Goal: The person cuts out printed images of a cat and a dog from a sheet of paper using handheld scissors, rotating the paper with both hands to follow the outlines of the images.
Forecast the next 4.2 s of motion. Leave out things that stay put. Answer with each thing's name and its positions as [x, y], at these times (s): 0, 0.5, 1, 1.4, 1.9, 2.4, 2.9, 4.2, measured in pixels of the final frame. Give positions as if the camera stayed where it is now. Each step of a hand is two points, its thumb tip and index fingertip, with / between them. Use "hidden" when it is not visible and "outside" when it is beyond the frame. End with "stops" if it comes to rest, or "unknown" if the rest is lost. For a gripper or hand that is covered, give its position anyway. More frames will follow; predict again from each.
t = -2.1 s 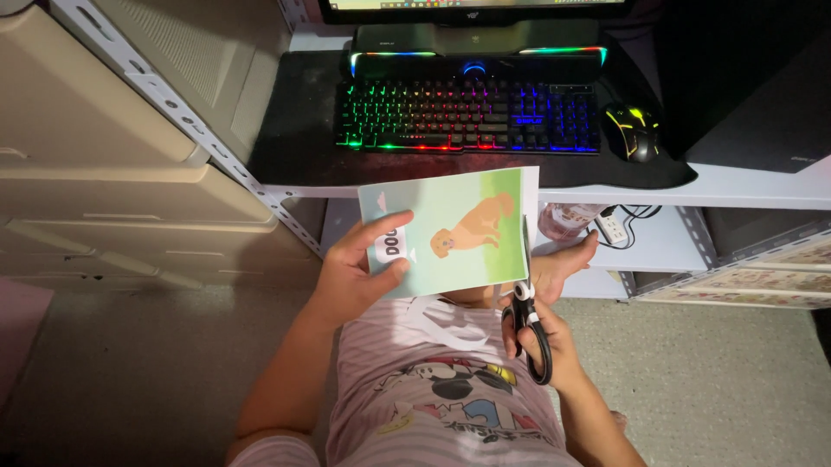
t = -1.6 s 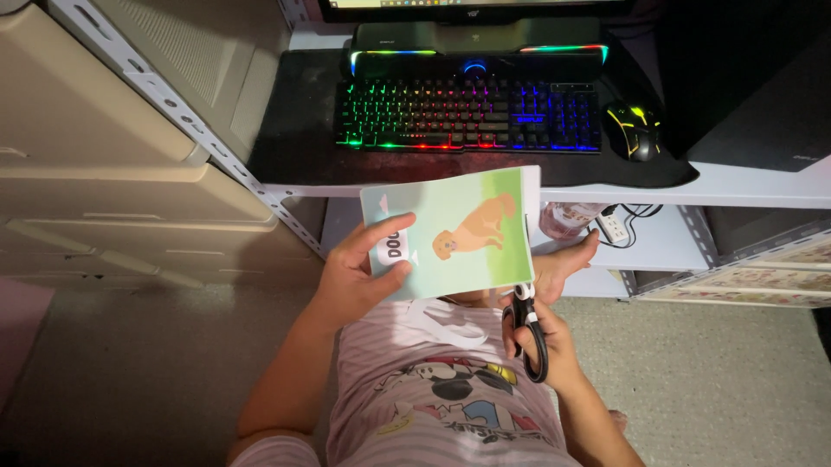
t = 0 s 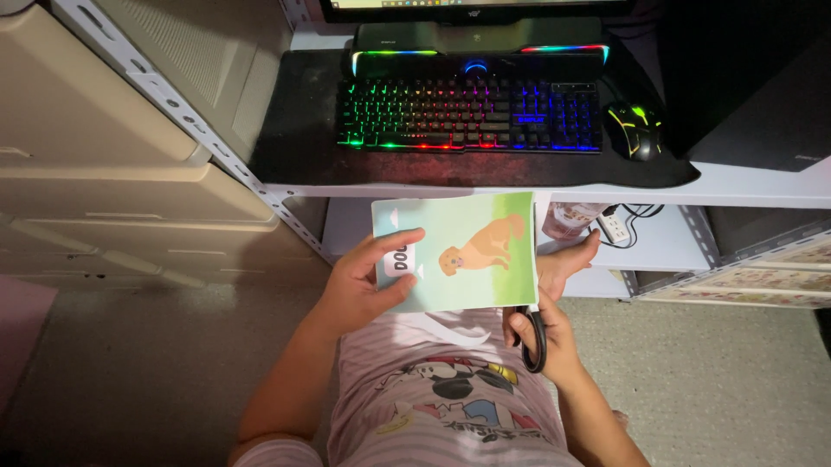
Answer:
dog picture card: [456, 253] [446, 255] [445, 259] [444, 252] [474, 234] [446, 225] [414, 235] [341, 205]
black and white scissors: [532, 307] [528, 304] [529, 300] [525, 285] [491, 275] [480, 295] [515, 269] [460, 332]
left hand: [411, 281]/[415, 236] [405, 282]/[405, 238] [402, 286]/[406, 245] [395, 275]/[393, 238] [417, 272]/[405, 247] [430, 266]/[417, 235] [438, 270]/[432, 248] [362, 252]/[334, 233]
right hand: [514, 314]/[506, 294] [509, 309]/[502, 289] [506, 308]/[504, 289] [503, 304]/[500, 286] [472, 298]/[473, 291] [463, 319]/[468, 283] [493, 289]/[496, 266] [454, 370]/[440, 332]

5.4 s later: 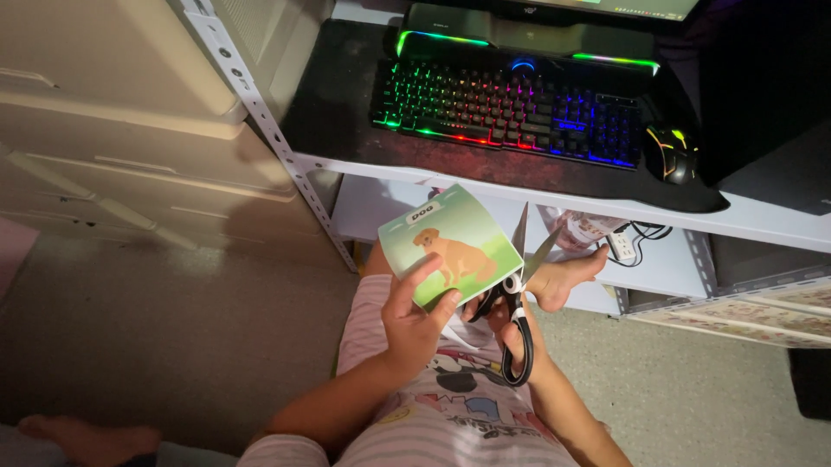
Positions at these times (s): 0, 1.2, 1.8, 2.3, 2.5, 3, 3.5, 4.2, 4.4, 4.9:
dog picture card: [449, 249] [454, 253] [452, 247] [438, 219] [410, 190] [351, 100] [352, 109] stops
black and white scissors: [513, 292] [518, 289] [512, 289] [495, 287] [488, 286] [485, 296] [495, 305] [546, 316] [570, 317] [510, 297]
cat picture sheet: [518, 271] [518, 271] [518, 271] [518, 271] [518, 271] [518, 271] [518, 271] [562, 276] [627, 240] [432, 277]
left hand: [454, 292]/[431, 257] [458, 300]/[439, 265] [453, 287]/[435, 252] [429, 264]/[426, 227] [398, 203]/[393, 181] [349, 121]/[339, 94] [482, 271]/[486, 266] [514, 251]/[522, 230] [521, 246]/[535, 229] [386, 274]/[390, 269]
right hand: [508, 326]/[494, 270] [510, 317]/[488, 286] [514, 321]/[489, 281] [489, 314]/[478, 278] [468, 298]/[471, 284] [466, 308]/[472, 291] [476, 308]/[483, 289] [529, 312]/[535, 306] [549, 314]/[555, 305] [492, 315]/[497, 293]

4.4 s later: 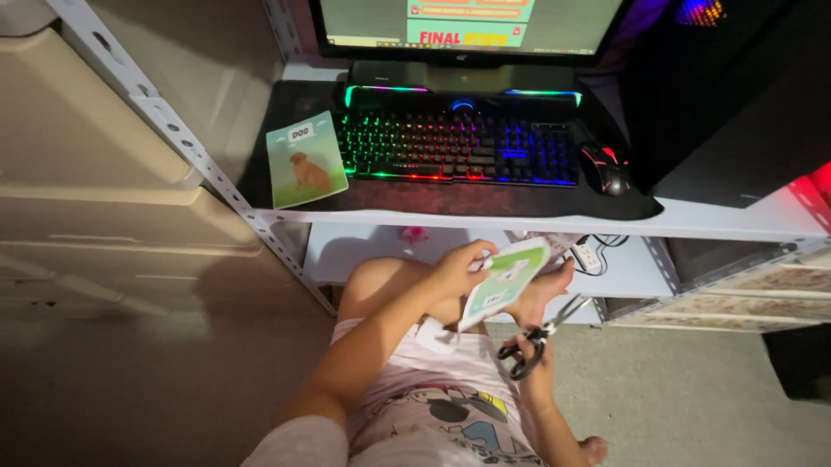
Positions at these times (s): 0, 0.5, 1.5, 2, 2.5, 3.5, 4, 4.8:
black and white scissors: [541, 336] [481, 324] [488, 351] [495, 341] [509, 334] [515, 333] [516, 328] [513, 323]
cat picture sheet: [504, 280] [378, 319] [273, 342] [268, 348] [423, 287] [483, 297] [456, 313] hidden
left hand: [485, 272]/[495, 255] [356, 317]/[360, 311] [365, 303]/[355, 282] [367, 323]/[352, 303] [374, 311]/[360, 290] [392, 309]/[380, 276] [388, 297]/[371, 266] [388, 299]/[370, 267]
right hand: [521, 336]/[527, 326] [465, 345]/[467, 322] [488, 394]/[460, 345] [495, 385]/[469, 340] [507, 374]/[480, 333] [512, 366]/[489, 321] [517, 368]/[495, 319] [521, 365]/[479, 322]

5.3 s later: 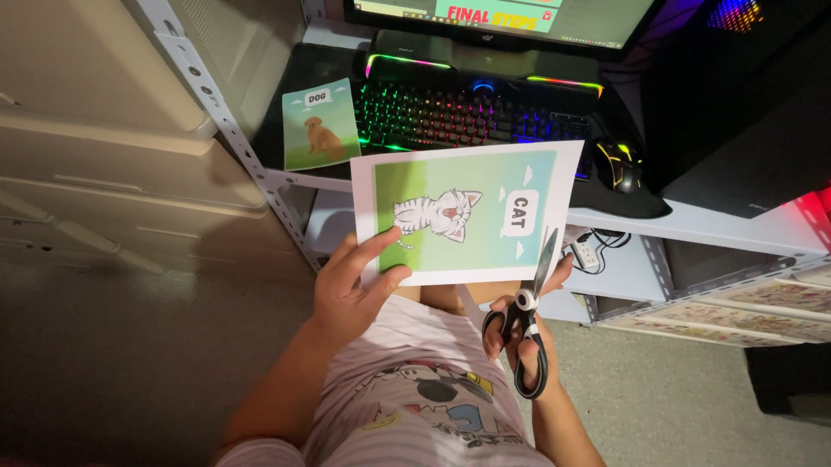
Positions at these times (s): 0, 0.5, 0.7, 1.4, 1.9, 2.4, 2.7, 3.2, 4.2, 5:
cat picture sheet: [464, 214] [464, 217] [465, 217] [448, 215] [443, 216] [445, 215] [451, 213] [455, 212] [454, 221] [454, 222]
right hand: [531, 346]/[491, 306] [528, 348]/[491, 310] [528, 347]/[491, 312] [528, 350]/[499, 312] [526, 354]/[498, 316] [525, 351]/[497, 315] [524, 356]/[498, 313] [526, 353]/[492, 313] [518, 351]/[490, 317] [513, 349]/[489, 320]

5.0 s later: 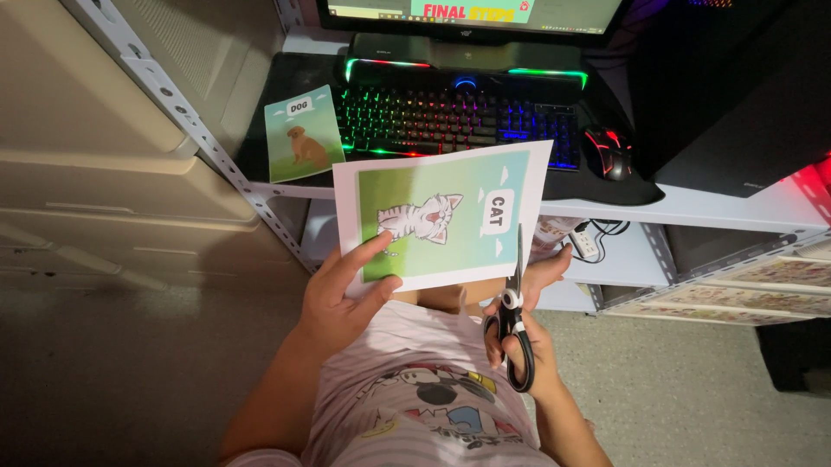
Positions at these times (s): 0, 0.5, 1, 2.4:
black and white scissors: [512, 305] [516, 305] [517, 307] [527, 324]
cat picture sheet: [440, 218] [448, 231] [450, 235] [465, 258]
left hand: [393, 283]/[385, 241] [399, 293]/[391, 253] [399, 297]/[393, 255] [410, 307]/[412, 271]
right hand: [508, 341]/[484, 313] [514, 340]/[488, 310] [499, 333]/[489, 310] [502, 323]/[500, 308]

